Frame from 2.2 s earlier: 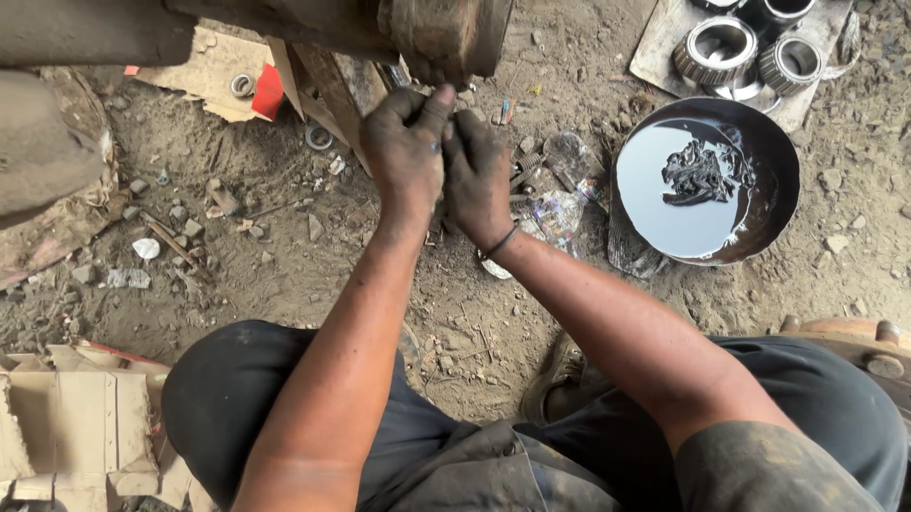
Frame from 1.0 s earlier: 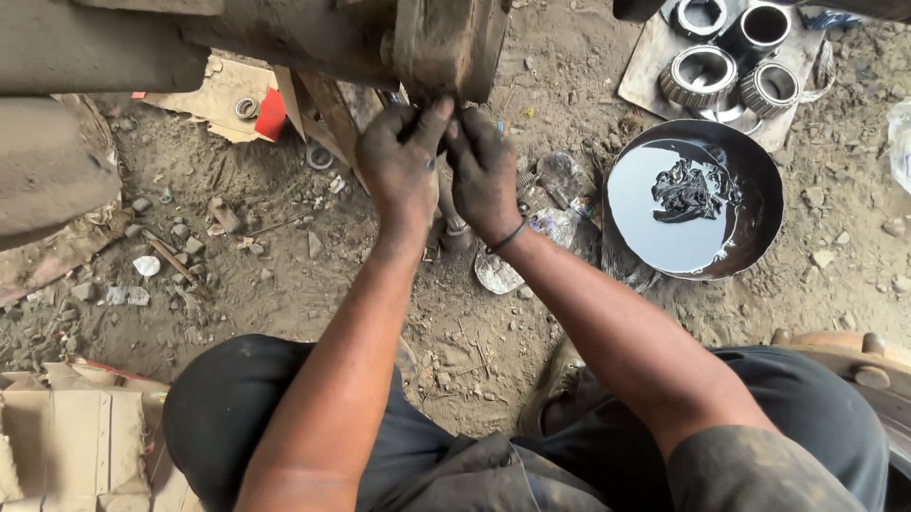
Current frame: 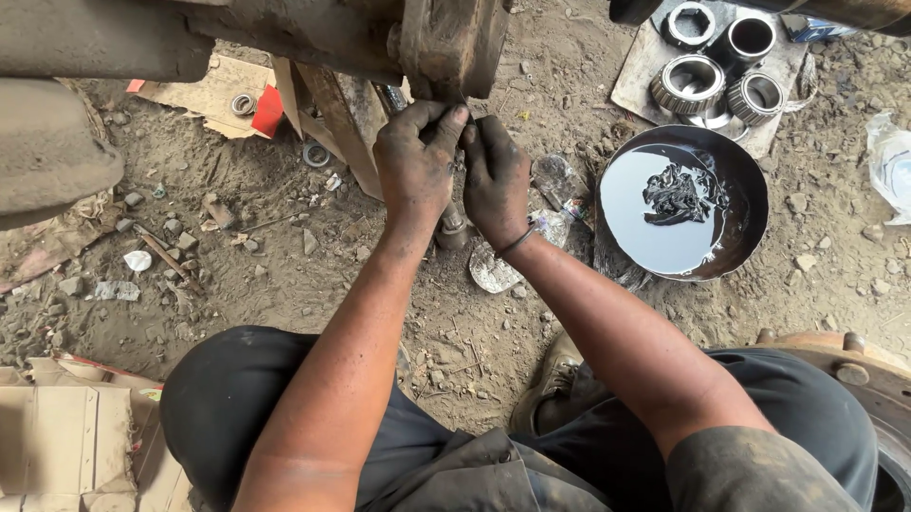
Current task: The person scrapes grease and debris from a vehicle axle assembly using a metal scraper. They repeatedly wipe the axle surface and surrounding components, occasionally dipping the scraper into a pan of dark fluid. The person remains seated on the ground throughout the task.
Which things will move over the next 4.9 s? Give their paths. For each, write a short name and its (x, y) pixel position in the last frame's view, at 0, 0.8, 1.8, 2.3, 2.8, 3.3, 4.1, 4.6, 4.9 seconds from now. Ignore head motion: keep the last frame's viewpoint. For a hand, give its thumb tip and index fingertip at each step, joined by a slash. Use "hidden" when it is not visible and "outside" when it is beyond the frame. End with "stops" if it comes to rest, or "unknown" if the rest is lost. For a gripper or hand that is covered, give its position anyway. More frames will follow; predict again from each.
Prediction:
thin flat metal scraper blade: (464, 105) (467, 100) (459, 90) (410, 98) (418, 91) (430, 118) (447, 123) (456, 126) (474, 98)
left hand: (460, 107)/(458, 114) (459, 105)/(456, 112) (452, 98)/(463, 114) (430, 107)/(426, 134) (445, 100)/(435, 129) (443, 125)/(434, 152) (446, 116)/(448, 149) (464, 133)/(449, 154) (420, 103)/(413, 103)
right hand: (469, 128)/(467, 138) (462, 122)/(461, 128) (485, 118)/(486, 118) (420, 176)/(434, 151) (415, 165)/(435, 145) (427, 175)/(439, 162) (441, 164)/(449, 152) (462, 150)/(461, 154) (495, 102)/(481, 110)

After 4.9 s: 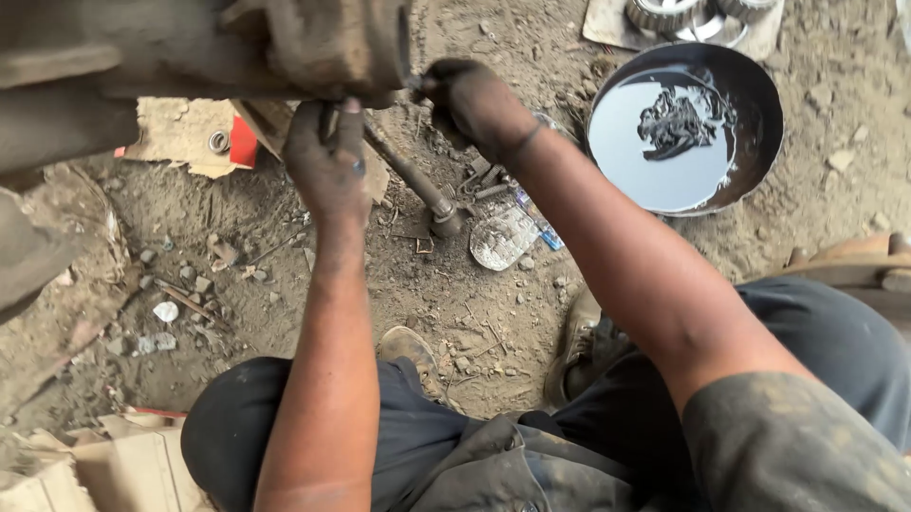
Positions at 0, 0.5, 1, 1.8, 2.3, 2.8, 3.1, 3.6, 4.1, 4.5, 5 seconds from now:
thin flat metal scraper blade: (410, 84) (407, 84) (398, 110) (390, 101) (380, 99) (377, 101) (379, 107) (382, 117) (377, 124) (377, 114) (370, 118)
left hand: (353, 105)/(348, 107) (342, 98)/(344, 98) (355, 107)/(358, 109) (402, 106)/(417, 111) (391, 97)/(407, 108) (379, 99)/(400, 108) (396, 107)/(418, 124) (371, 101)/(389, 118) (369, 109)/(377, 110) (364, 101)/(375, 106) (367, 115)/(373, 116)
right hand: (433, 81)/(421, 94) (429, 75)/(408, 89) (424, 127)/(421, 135) (429, 128)/(419, 119) (397, 127)/(405, 121) (399, 140)/(405, 129) (413, 134)/(416, 127) (380, 139)/(383, 139) (375, 140)/(379, 141) (379, 129)/(378, 143) (374, 145)/(369, 154)

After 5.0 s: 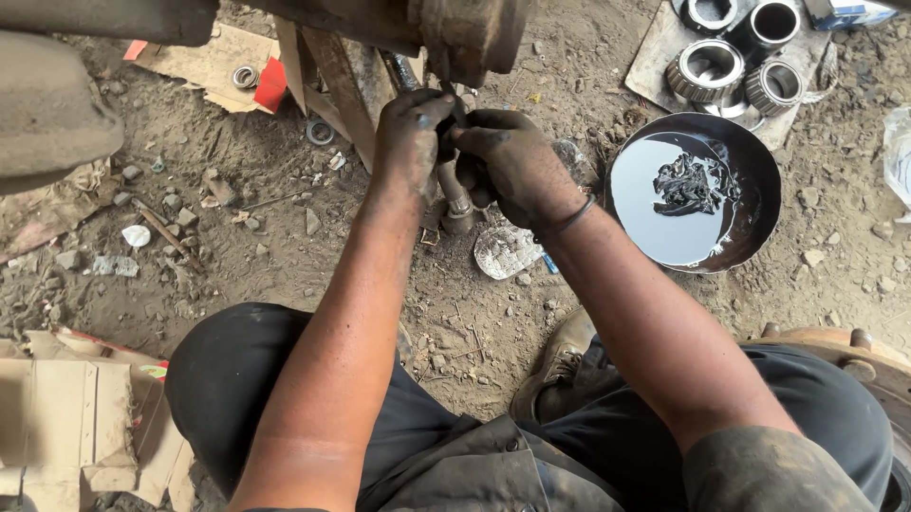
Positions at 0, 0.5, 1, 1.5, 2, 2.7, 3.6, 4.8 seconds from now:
thin flat metal scraper blade: (457, 107) (459, 107) (460, 125) (499, 111) (499, 100) (461, 77) (462, 71) (456, 82)
left hand: (449, 102)/(453, 105) (453, 94)/(456, 103) (465, 113)/(462, 113) (487, 109)/(487, 113) (479, 93)/(485, 108) (441, 75)/(444, 85) (422, 67)/(428, 82) (416, 75)/(429, 89)
right hand: (462, 132)/(451, 140) (465, 132)/(451, 142) (454, 159)/(446, 165) (516, 147)/(526, 157) (512, 118)/(517, 130) (493, 108)/(500, 111) (503, 82)/(513, 100) (501, 94)/(506, 117)

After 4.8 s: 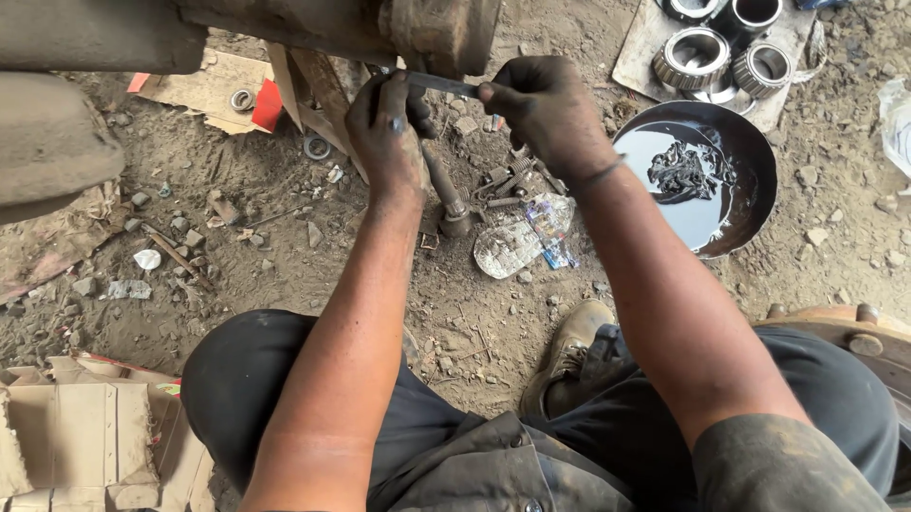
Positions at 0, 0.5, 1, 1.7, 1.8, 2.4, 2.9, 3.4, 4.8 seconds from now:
thin flat metal scraper blade: (438, 84) (432, 85) (441, 95) (418, 89) (420, 79) (419, 87) (415, 77) (411, 79) (419, 97)
left hand: (400, 81)/(414, 93) (397, 71)/(410, 76) (408, 82)/(421, 86) (431, 113)/(423, 100) (434, 108)/(424, 91) (427, 119)/(418, 107) (411, 87)/(423, 98) (415, 95)/(426, 103) (418, 108)/(426, 106)
right hand: (482, 92)/(489, 114) (471, 94)/(480, 114) (474, 101)/(483, 119) (464, 121)/(473, 130) (467, 130)/(478, 137) (464, 162)/(472, 156) (460, 176)/(468, 164) (460, 188)/(465, 177) (454, 206)/(464, 195)

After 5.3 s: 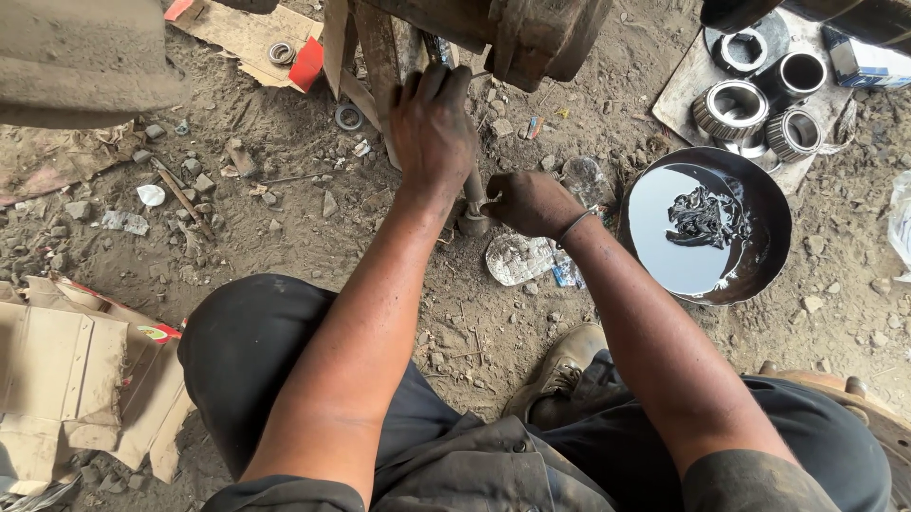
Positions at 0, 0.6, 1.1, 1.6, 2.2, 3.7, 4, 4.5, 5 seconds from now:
thin flat metal scraper blade: (477, 75) (483, 77) (488, 78) (484, 95) (486, 66) hidden (549, 108) (535, 90) (550, 75)
left hand: (453, 71)/(467, 70) (450, 86)/(460, 83) (477, 101)/(492, 88) (476, 115)/(484, 111) (481, 83)/(484, 69) (488, 52)/(482, 47) (472, 75)/(469, 67) (480, 74)/(475, 56) (518, 72)/(502, 67)
right hand: (484, 210)/(492, 199) (485, 213)/(492, 203) (481, 216)/(488, 206) (479, 218)/(486, 211) (479, 221)/(484, 210) (584, 92)/(593, 46) (548, 146)/(560, 128) (550, 111)/(531, 113) (556, 92)/(535, 95)

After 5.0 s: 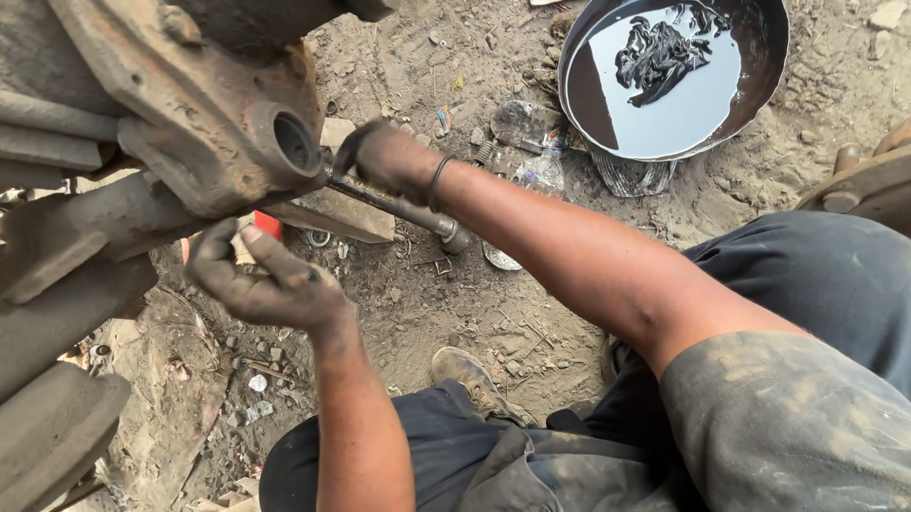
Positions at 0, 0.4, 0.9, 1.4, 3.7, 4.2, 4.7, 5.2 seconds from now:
thin flat metal scraper blade: (334, 144) (332, 128) hidden hidden (278, 190) (290, 186) (361, 77) (339, 71)
left hand: (236, 232)/(236, 229) (173, 190)/(115, 171) (179, 166)/(86, 128) (175, 157)/(86, 122) unknown
right hand: (350, 149)/(339, 165) (347, 131)/(349, 148) (335, 118)/(330, 135) (334, 145)/(325, 163) (289, 195)/(278, 194) (299, 197)/(295, 200) (372, 106)/(366, 107) (355, 93)/(354, 96)

